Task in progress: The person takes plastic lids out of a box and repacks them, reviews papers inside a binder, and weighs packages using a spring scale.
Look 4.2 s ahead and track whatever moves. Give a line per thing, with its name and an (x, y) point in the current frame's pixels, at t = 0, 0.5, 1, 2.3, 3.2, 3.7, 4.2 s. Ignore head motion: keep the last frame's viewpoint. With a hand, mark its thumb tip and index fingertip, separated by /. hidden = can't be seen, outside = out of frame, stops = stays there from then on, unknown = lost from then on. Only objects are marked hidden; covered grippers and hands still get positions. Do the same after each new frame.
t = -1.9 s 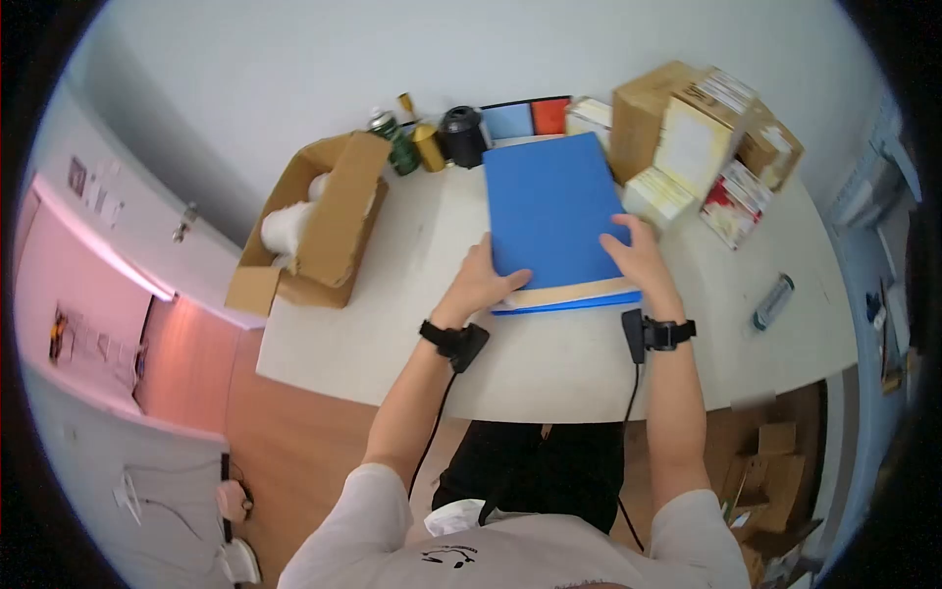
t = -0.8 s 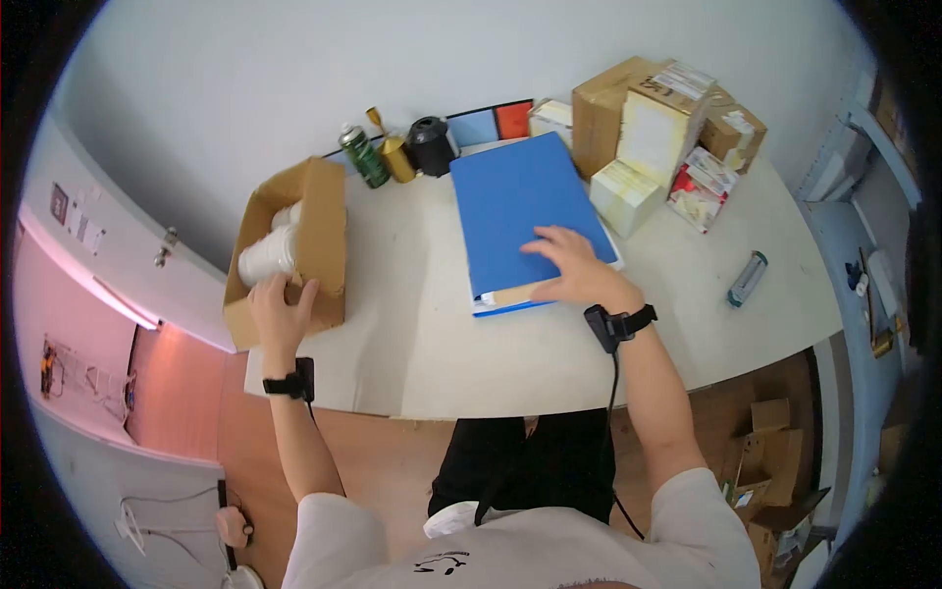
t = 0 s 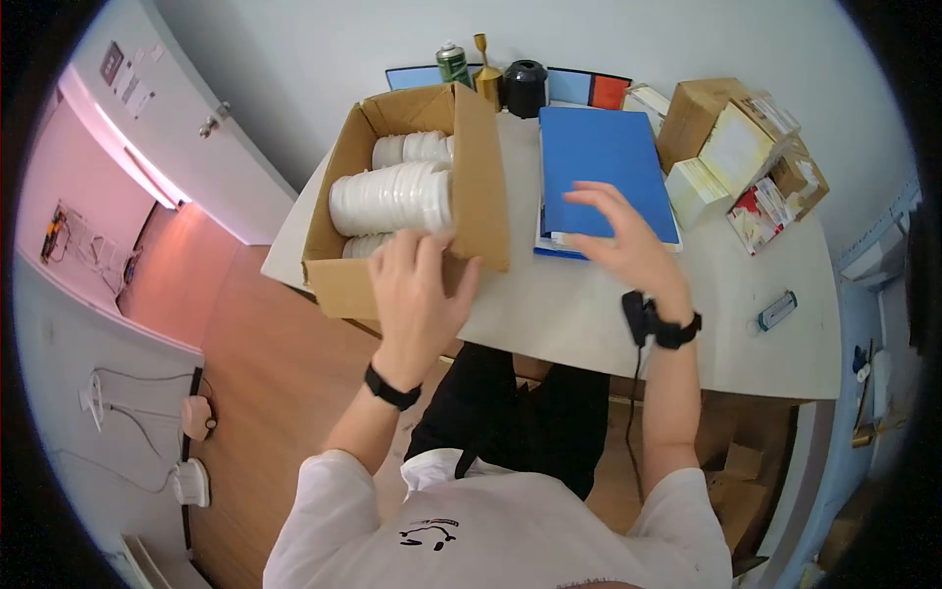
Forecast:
open cardboard box: (408, 194) (401, 229) (399, 242) (458, 163) (434, 142) (421, 130) (363, 118)
long stack of plastic lids: (390, 199) (398, 217) (392, 231) hidden hidden hidden (480, 180)
left hand: (470, 265)/(450, 240) (485, 371)/(483, 350) (384, 330)/(373, 321) (432, 198)/(402, 146) (456, 254)/(440, 190) (411, 231)/(415, 219) (383, 203)/(374, 199)
right hand: (575, 245)/(572, 198) (392, 307)/(381, 267) (410, 286)/(416, 256) (491, 231)/(483, 211) (420, 227)/(433, 194) (483, 221)/(474, 200) (425, 293)/(412, 258)

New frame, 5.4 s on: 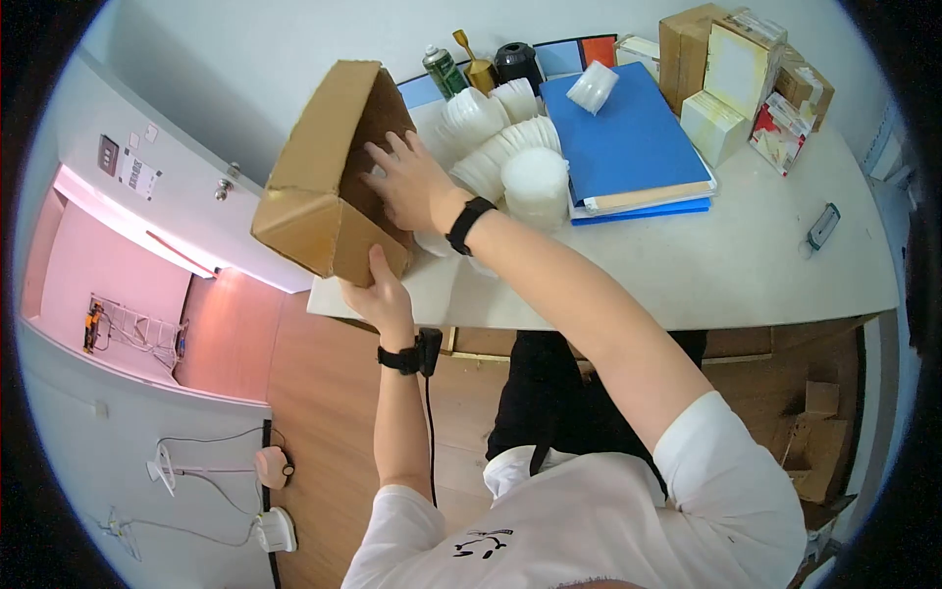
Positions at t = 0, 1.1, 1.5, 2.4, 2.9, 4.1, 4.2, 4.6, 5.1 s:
short stack of small plastic lids: (592, 87) (592, 87) (623, 114) hidden hidden hidden hidden hidden hidden
left hand: (373, 248)/(352, 242) (275, 242)/(275, 235) (311, 251)/(314, 245) (416, 151)/(407, 146) (449, 162)/(442, 147) (430, 161)/(423, 151) (429, 161)/(422, 151) (426, 161)/(421, 153) (423, 163)/(414, 147)
right hand: (389, 208)/(369, 174) (471, 152)/(471, 134) (611, 136)/(632, 93) (539, 172)/(509, 132) (485, 154)/(471, 109) (415, 120)/(411, 109) (407, 138)/(399, 127) (439, 107)/(436, 103) (491, 111)/(514, 90)

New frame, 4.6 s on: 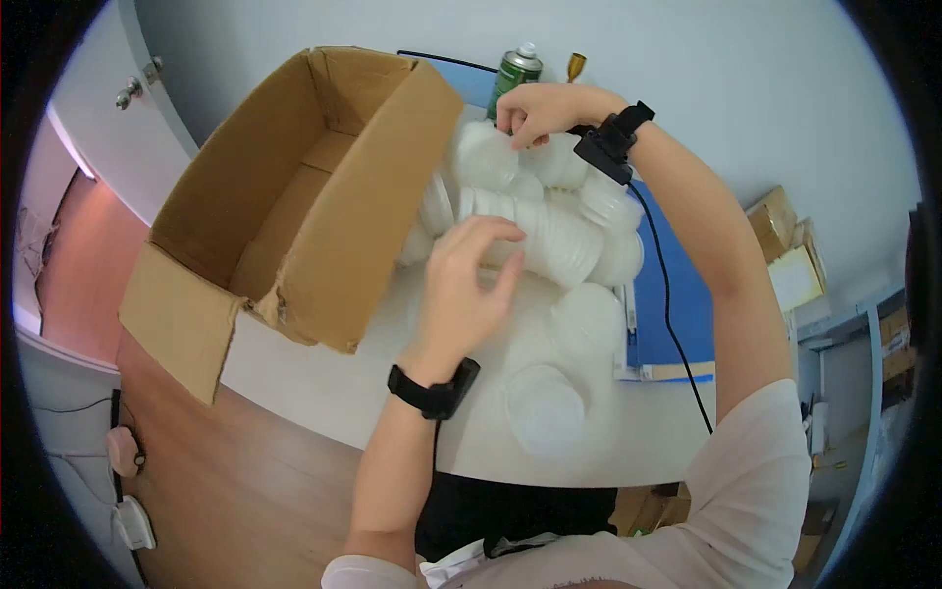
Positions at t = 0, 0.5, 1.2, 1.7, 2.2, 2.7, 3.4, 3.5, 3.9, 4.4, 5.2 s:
long stack of plastic lids: (533, 233) (533, 233) (547, 237) (522, 235) (525, 216) (523, 218) (534, 231) (536, 230) (517, 218) stops
left hand: (514, 257)/(514, 240) (498, 248)/(496, 215) (500, 252)/(493, 217) (489, 251)/(472, 203) (488, 245)/(476, 211) (501, 246)/(481, 202) (469, 234)/(464, 215) (472, 236)/(466, 217) (492, 242)/(489, 211) (510, 242)/(498, 206) (498, 230)/(494, 218)
right hand: (520, 147)/(511, 133) (599, 209)/(613, 182) (572, 277)/(579, 211) (589, 233)/(588, 188) (548, 261)/(542, 180) (569, 210)/(570, 151) (588, 271)/(598, 204) (604, 255)/(618, 190) (593, 235)/(599, 185) (584, 389)/(576, 326) (562, 334)/(576, 261)

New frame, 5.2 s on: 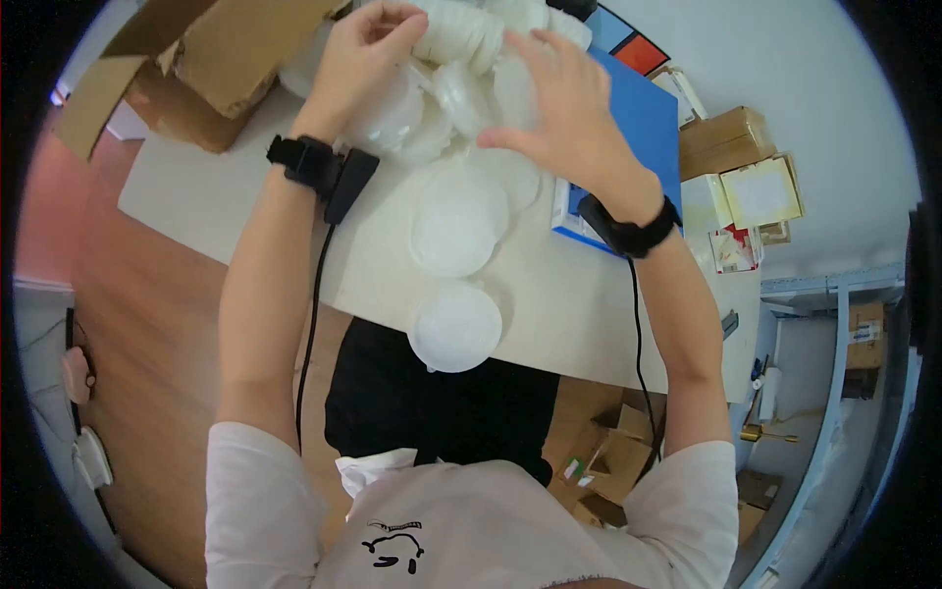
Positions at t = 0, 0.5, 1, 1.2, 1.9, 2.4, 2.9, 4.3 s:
long stack of plastic lids: (456, 32) (456, 37) (454, 31) (454, 28) (454, 18) (454, 18) (454, 18) (416, 3)
thin stack of plastic lids: (455, 327) (481, 264) (558, 91) (539, 93) hidden hidden hidden hidden
left hand: (422, 21)/(424, 19) (422, 27)/(418, 21) (412, 19)/(414, 14) (414, 17)/(418, 8) (375, 80)/(351, 69) (376, 85)/(332, 54) (499, 87)/(494, 66) (483, 126)/(496, 70)
right hand: (487, 143)/(506, 52) (477, 312)/(442, 241) (527, 117)/(556, 57) (500, 121)/(533, 66) (582, 156)/(629, 114) (586, 164)/(604, 104) (510, 275)/(491, 230) (458, 23)/outside

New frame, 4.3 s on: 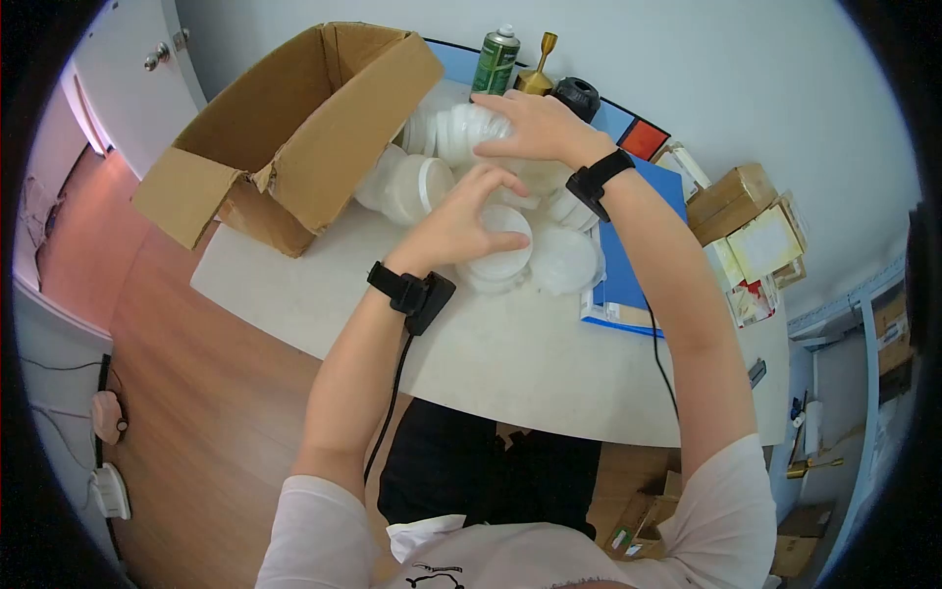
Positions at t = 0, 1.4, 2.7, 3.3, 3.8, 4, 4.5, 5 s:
short stack of plastic lids: hidden (514, 112) (514, 112) (508, 102) (527, 93) (529, 97) (503, 116) hidden
left hand: (518, 242)/(524, 195) (511, 215)/(515, 186) (510, 216)/(512, 188) (513, 216)/(513, 189) (512, 217)/(516, 188) (511, 217)/(514, 189) (511, 217)/(513, 192) (510, 217)/(495, 200)
right hand: (488, 150)/(483, 98) (557, 122)/(570, 96) (547, 122)/(545, 108) (504, 109)/(520, 74) (518, 98)/(542, 64) (518, 98)/(543, 66) (498, 144)/(495, 89) (482, 167)/(481, 123)

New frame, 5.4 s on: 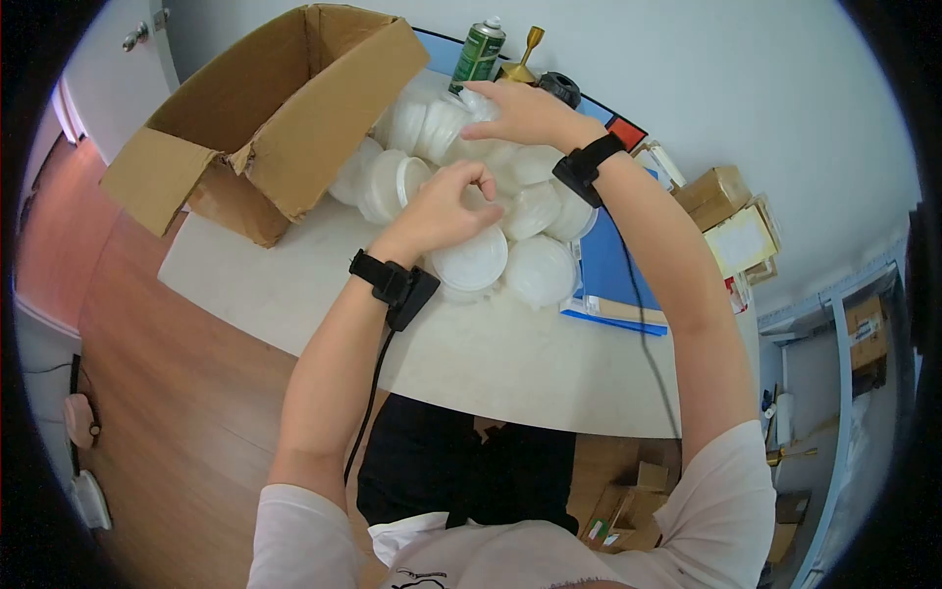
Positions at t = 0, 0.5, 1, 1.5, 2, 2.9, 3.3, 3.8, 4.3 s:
thin stack of translucent lids: (540, 271) (540, 271) (540, 271) (540, 271) (540, 271) (540, 271) (535, 250) (574, 192) (501, 171)
left hand: (497, 212)/(480, 199) (497, 210)/(486, 197) (497, 212)/(489, 198) (495, 214)/(492, 196) (471, 154)/(464, 143) (516, 217)/(533, 206) (485, 172)/(493, 162) (550, 202)/(537, 156) (539, 202)/(519, 146)
right hand: (469, 123)/(471, 83) (447, 138)/(436, 97) (444, 135)/(448, 100) (437, 124)/(446, 94) (500, 329)/(471, 279) (572, 205)/(578, 158) (536, 287)/(550, 235) (580, 223)/(584, 191) (545, 295)/(550, 229)

